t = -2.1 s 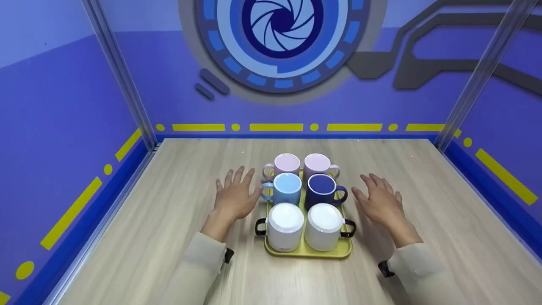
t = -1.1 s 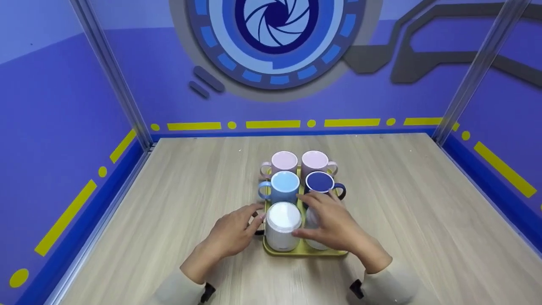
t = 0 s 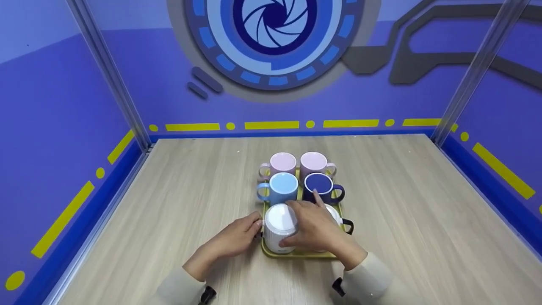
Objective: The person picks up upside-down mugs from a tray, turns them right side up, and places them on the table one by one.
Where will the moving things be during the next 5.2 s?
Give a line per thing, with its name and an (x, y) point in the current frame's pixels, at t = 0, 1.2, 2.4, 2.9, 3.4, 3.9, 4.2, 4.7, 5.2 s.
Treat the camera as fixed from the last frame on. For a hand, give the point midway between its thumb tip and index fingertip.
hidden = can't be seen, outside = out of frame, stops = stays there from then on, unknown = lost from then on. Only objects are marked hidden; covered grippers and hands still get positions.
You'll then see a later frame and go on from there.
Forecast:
white mug with black handle: (279, 229) (286, 205) (314, 193) (312, 195) stops
left hand: (265, 228) (269, 206) (293, 190) (289, 190) (288, 191) (287, 191) (290, 192) (291, 196) (290, 207)
right hand: (286, 227) (292, 200) (317, 188) (315, 189) (313, 190) (312, 195) (313, 195) (317, 195) (318, 193)

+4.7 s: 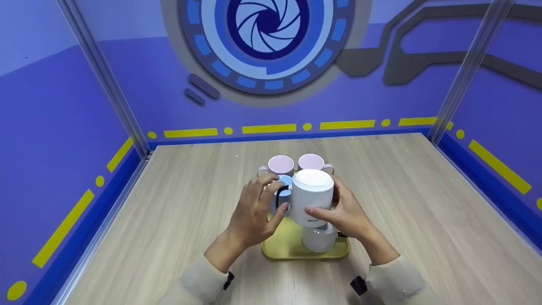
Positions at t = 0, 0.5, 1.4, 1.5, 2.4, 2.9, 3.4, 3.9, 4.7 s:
left hand: (288, 197) (288, 209) (290, 217) (290, 217) (288, 207) (286, 203) (286, 200) (289, 193) (289, 193)
right hand: (315, 196) (315, 194) (320, 189) (321, 188) (327, 186) (317, 200) (316, 200) stops

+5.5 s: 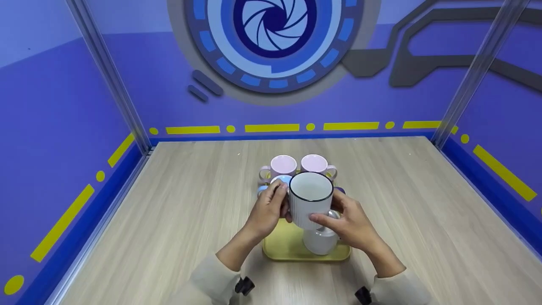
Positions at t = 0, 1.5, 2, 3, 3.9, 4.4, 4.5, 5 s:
white mug with black handle: (310, 200) (286, 205) (272, 206) (237, 196) (219, 180) (214, 178) (212, 177) (209, 177)
left hand: (290, 194) (266, 202) (252, 205) (219, 201) (212, 193) (209, 188) stops
right hand: (316, 206) (296, 210) (286, 210) (347, 211) (346, 220) stops

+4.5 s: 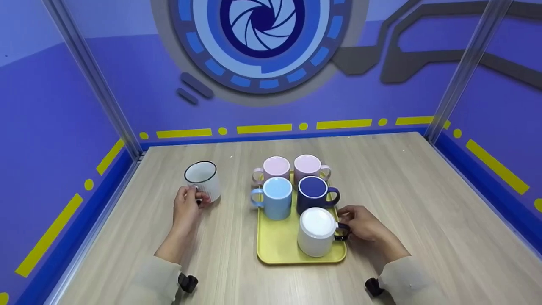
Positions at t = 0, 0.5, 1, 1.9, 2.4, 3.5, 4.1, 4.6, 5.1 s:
left hand: (200, 193) (199, 193) (197, 194) (200, 209) (235, 223) (304, 232) (317, 231) stops

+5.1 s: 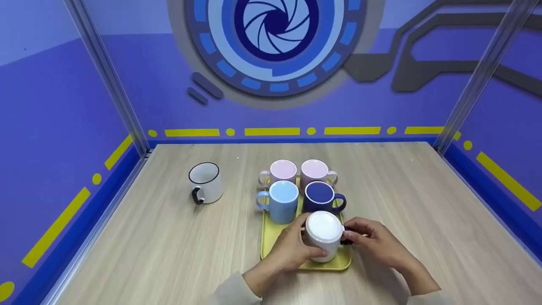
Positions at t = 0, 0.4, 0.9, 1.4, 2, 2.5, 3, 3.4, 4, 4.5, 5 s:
white mug with black handle: (323, 236) (321, 230) (317, 226) (306, 225) (298, 226) (301, 224) (302, 225) (302, 227) (303, 230) stops
left hand: (324, 237) (325, 230) (320, 224) (309, 222) (300, 222) (293, 228) (296, 227) (297, 232) (297, 234) (301, 235) (302, 228)
right hand: (344, 235) (344, 228) (341, 222) (331, 221) (322, 220) (325, 217) (327, 217) (327, 217) (327, 220) (327, 223) (328, 226)

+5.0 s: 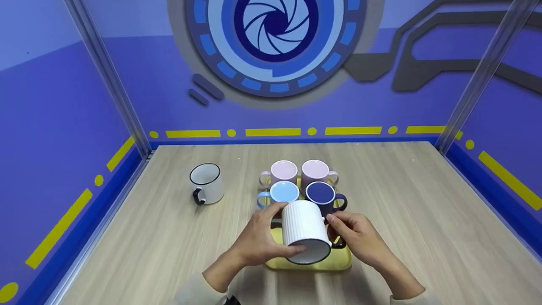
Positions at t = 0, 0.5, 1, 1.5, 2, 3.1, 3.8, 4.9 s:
left hand: (303, 228) (300, 222) (298, 220) (300, 218) (301, 214) (309, 235) (301, 241) (270, 234)
right hand: (329, 227) (329, 225) (329, 238) (330, 232) (332, 230) (330, 228) (332, 229) (335, 227)

